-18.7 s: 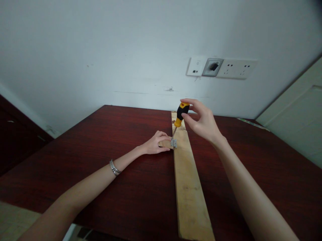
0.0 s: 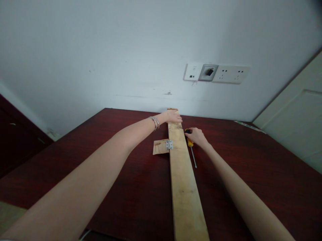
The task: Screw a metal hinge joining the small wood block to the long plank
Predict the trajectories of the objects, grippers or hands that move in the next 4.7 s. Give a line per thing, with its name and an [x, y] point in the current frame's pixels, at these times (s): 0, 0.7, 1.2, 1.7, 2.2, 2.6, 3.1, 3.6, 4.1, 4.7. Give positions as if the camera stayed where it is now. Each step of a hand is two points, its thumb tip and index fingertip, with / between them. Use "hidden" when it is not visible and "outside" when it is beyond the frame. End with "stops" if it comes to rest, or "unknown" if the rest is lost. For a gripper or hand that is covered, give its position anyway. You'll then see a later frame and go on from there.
right hand: [186, 134]/[187, 132] [185, 129]/[191, 124] [180, 132]/[180, 131] [180, 136]/[176, 134] [180, 136]/[175, 133] [180, 136]/[176, 132] stops

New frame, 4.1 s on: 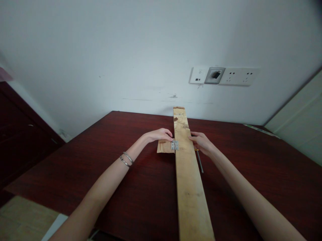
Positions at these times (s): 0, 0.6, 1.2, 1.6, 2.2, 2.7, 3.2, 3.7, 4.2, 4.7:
small wood block with metal hinge: [166, 147] [165, 146] [166, 147] [166, 147] [166, 146] [165, 143] [176, 141] [184, 144] stops
left hand: [173, 141]/[173, 138] [173, 143]/[171, 137] [173, 148]/[174, 138] [174, 149]/[174, 139] [172, 144]/[171, 138] [165, 138]/[166, 135] [182, 132]/[179, 134] [191, 139]/[188, 140] [189, 142]/[189, 142] [175, 124]/[177, 126]

